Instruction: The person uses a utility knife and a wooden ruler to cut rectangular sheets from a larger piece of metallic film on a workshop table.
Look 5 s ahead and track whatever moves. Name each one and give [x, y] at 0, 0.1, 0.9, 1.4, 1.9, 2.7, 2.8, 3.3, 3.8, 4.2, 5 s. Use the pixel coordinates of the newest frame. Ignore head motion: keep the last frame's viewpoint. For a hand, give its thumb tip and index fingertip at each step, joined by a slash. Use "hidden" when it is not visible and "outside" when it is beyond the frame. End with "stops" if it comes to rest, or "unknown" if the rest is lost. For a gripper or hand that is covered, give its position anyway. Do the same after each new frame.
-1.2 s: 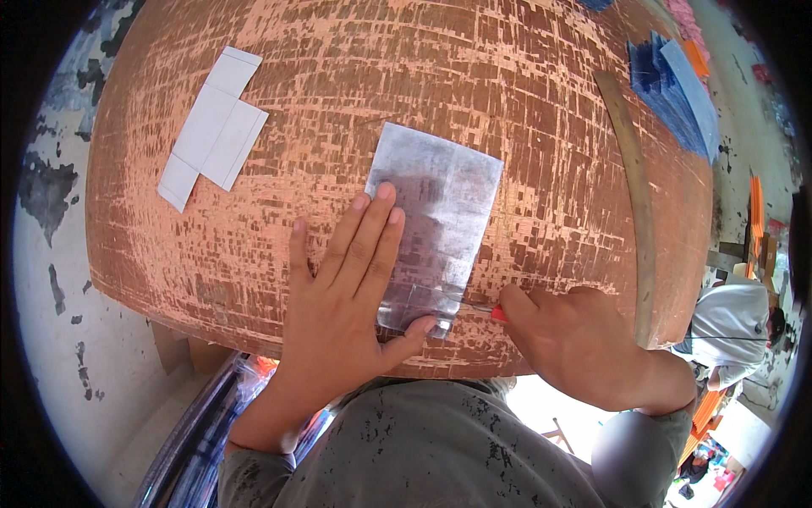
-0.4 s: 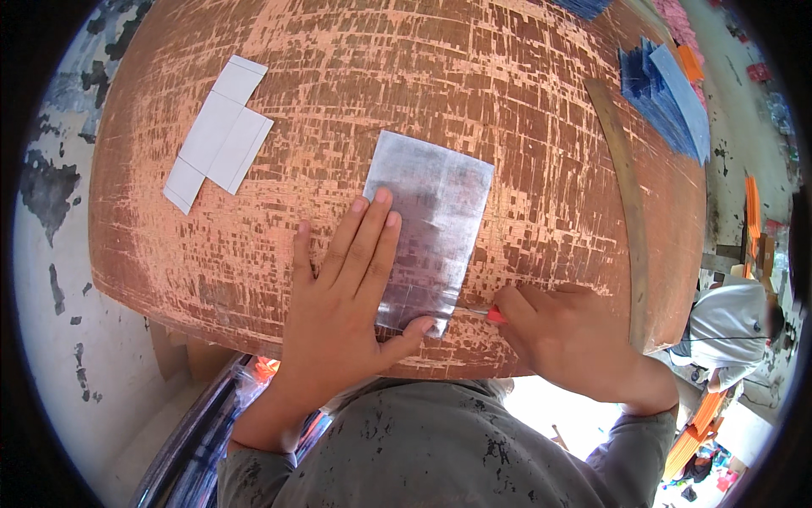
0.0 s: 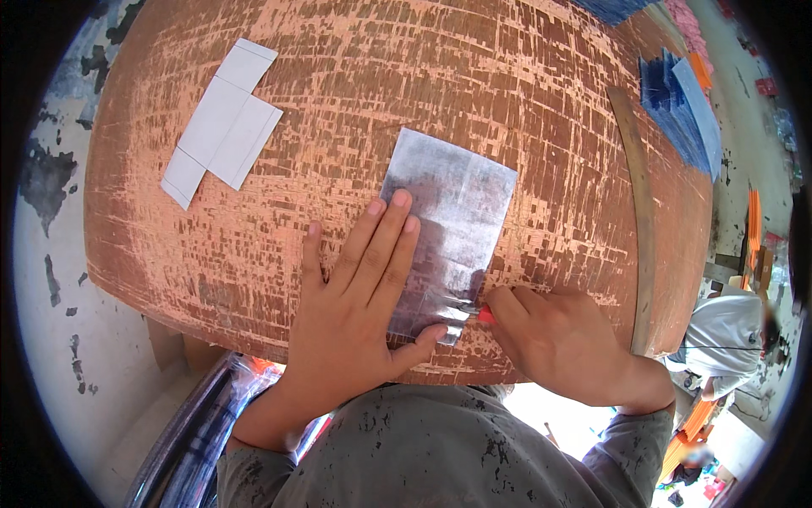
silvery metallic film sheet: [444, 236] [443, 235] [439, 236] [437, 236] [435, 237] [438, 236] [438, 236] [440, 236] [436, 236] [426, 237] [419, 287]
red utility knife: [485, 315] [483, 317] [480, 316] [504, 322] [518, 320] [487, 317] [486, 317] [497, 317] [515, 320] [509, 309] [535, 323]
right hand: [501, 327]/[505, 310] [499, 329]/[504, 312] [505, 329]/[506, 312] [526, 332]/[527, 318] [530, 344]/[542, 317] [503, 329]/[506, 311] [503, 330]/[505, 312] [517, 329]/[519, 315] [535, 333]/[537, 317] [530, 326]/[533, 304] [533, 337]/[553, 322]

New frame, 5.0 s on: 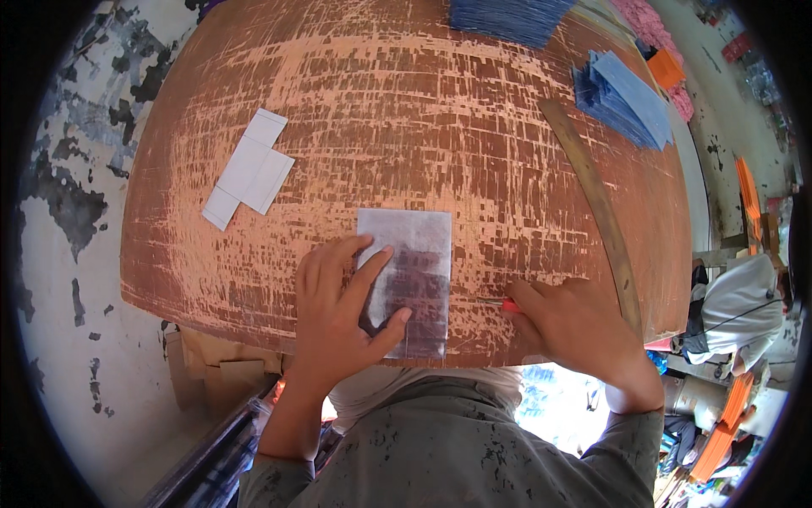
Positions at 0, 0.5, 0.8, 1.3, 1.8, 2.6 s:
red utility knife: [509, 305] [479, 263] [474, 269] [473, 271] stops
left hand: [402, 318]/[382, 248] [417, 323]/[396, 242] [418, 327]/[402, 248] [419, 331]/[403, 252] unknown
right hand: [508, 317]/[526, 302] [486, 277]/[498, 262] [480, 279]/[494, 266] [478, 281]/[492, 267] [479, 284]/[490, 268] [501, 282]/[496, 264]

